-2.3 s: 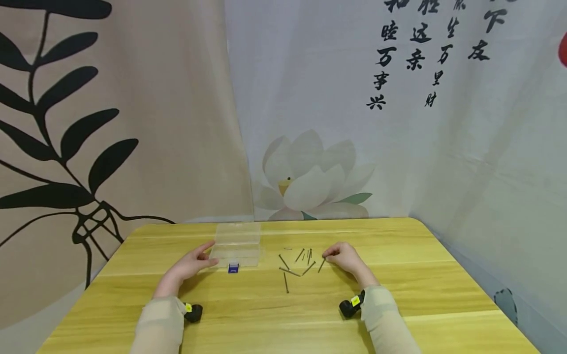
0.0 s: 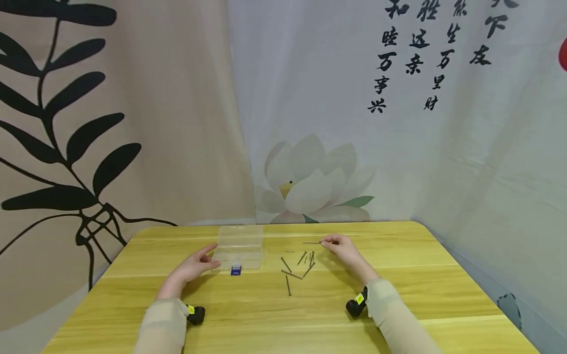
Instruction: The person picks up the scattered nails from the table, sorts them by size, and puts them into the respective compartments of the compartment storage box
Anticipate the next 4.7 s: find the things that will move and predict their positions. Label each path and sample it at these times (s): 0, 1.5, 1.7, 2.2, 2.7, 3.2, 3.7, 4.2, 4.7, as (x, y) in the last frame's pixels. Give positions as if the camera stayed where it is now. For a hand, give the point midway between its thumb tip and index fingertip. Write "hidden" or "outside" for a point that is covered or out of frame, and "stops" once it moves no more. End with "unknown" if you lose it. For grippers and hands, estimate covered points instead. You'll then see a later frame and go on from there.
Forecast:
long dark metal nail: (312, 243) (280, 238) (275, 238) (262, 237) (251, 240) (244, 250) (242, 253) hidden hidden
right hand: (316, 242) (284, 236) (279, 236) (267, 235) (255, 237) (247, 245) (246, 250) (258, 242) (287, 241)

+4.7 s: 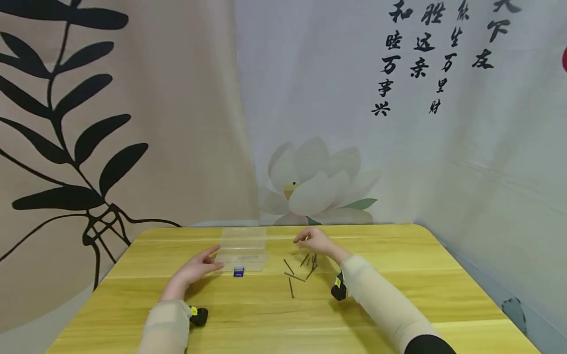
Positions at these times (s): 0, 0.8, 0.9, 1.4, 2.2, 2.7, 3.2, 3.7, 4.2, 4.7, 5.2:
long dark metal nail: (314, 261) (314, 261) (314, 261) (314, 261) (314, 263) (312, 260) (311, 246) (305, 236) (295, 236) (281, 235) (268, 235)
right hand: (290, 243) (312, 250) (313, 251) (310, 253) (311, 254) (311, 253) (310, 240) (304, 231) (294, 231) (280, 231) (268, 230)

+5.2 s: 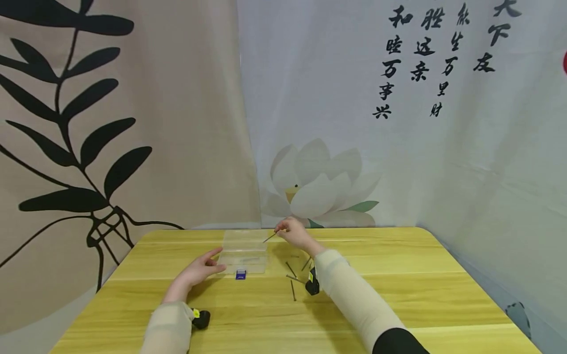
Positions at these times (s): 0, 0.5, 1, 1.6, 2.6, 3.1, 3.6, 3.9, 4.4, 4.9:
long dark metal nail: (270, 237) (260, 244) (254, 251) (251, 254) (250, 253) (253, 257) stops
right hand: (271, 233) (262, 240) (258, 246) (254, 247) (250, 247) (262, 245) (293, 250) (306, 255) (314, 263) (314, 269)

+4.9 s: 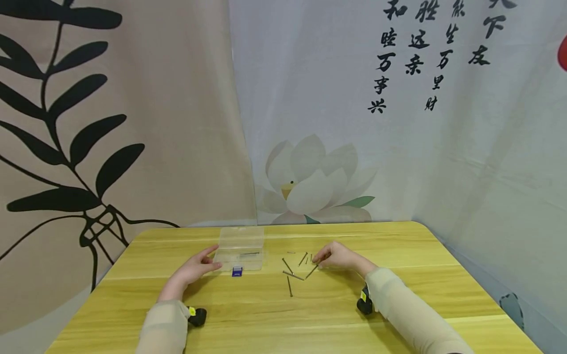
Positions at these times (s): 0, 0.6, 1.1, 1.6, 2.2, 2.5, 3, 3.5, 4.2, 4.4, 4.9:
long dark metal nail: (312, 271) (311, 270) (310, 269) (310, 268) (313, 250) (311, 248) (295, 247) (281, 243) (267, 235) (262, 235) (253, 241)
right hand: (311, 264) (311, 264) (311, 264) (312, 262) (311, 248) (311, 244) (297, 241) (285, 238) (270, 231) (265, 232) (255, 237)

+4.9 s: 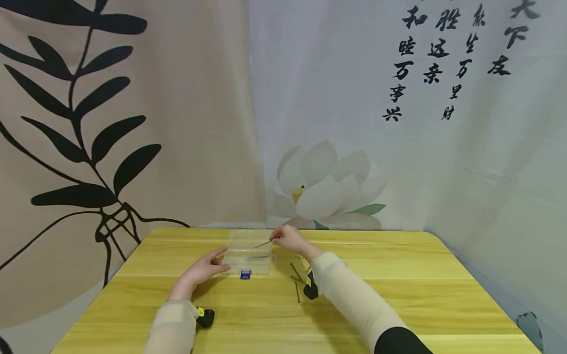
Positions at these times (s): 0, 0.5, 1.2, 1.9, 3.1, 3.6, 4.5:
long dark metal nail: (263, 244) (258, 252) (257, 256) stops
right hand: (266, 240) (263, 247) (260, 251) (294, 242) (309, 257) stops

